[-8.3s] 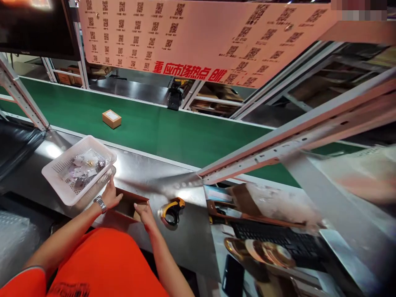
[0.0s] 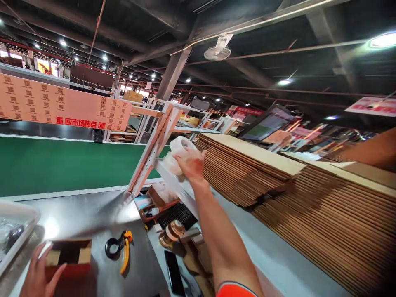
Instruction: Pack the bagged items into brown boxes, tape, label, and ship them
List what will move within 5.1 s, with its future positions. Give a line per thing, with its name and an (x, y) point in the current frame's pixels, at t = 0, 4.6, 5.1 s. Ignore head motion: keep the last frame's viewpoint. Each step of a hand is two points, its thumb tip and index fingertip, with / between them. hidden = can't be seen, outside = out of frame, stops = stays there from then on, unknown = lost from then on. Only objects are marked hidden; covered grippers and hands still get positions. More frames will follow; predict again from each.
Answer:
plain brown cardboard box: (67, 260) (63, 251) (63, 251)
yellow and black tape dispenser: (120, 249) (103, 276) (113, 277)
clear tape roll: (181, 148) (88, 280) (105, 269)
left hand: (63, 260)/(58, 241) (80, 259)/(67, 260) (88, 281)/(90, 288)
right hand: (173, 156)/(181, 151) outside/(96, 275) (107, 293)/(114, 262)

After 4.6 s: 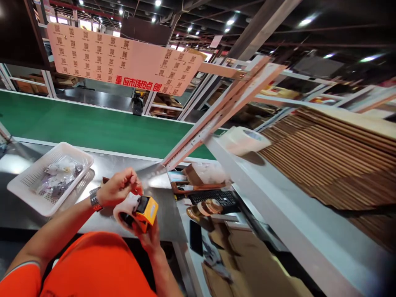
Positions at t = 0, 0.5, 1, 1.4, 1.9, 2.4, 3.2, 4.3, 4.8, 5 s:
yellow and black tape dispenser: (140, 213) (146, 218) (155, 200) (145, 209) (147, 207) (150, 209) stops
clear tape roll: (127, 213) (138, 212) (148, 211) (154, 211) (157, 211) (153, 210) stops
left hand: (142, 184)/(130, 184) (143, 202)/(145, 205) (180, 257)/(177, 254) (146, 171)/(133, 172) (140, 185)/(134, 183) (133, 197)/(127, 194) (190, 292)/(179, 274) (121, 295)/(115, 277) (114, 286)/(110, 270) (113, 277)/(109, 264)
right hand: (133, 221)/(139, 208) (145, 221)/(153, 205) (154, 204)/(160, 197) (148, 208)/(149, 201) (153, 203)/(151, 197) (143, 219)/(139, 219) (186, 296)/(177, 294) unknown

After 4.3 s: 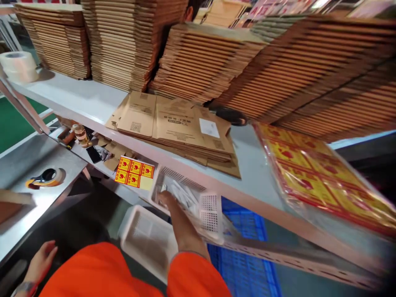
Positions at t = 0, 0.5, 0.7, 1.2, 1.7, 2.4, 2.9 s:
yellow and black tape dispenser: (45, 178) (45, 178) (45, 178) (45, 178) (45, 178) (45, 178) (54, 181)
clear tape roll: (51, 177) (51, 177) (51, 177) (51, 177) (51, 177) (51, 177) (60, 176)
left hand: (57, 246)/(55, 244) (54, 249)/(53, 245) (50, 247)/(50, 243) (27, 243)/(29, 237) outside outside outside

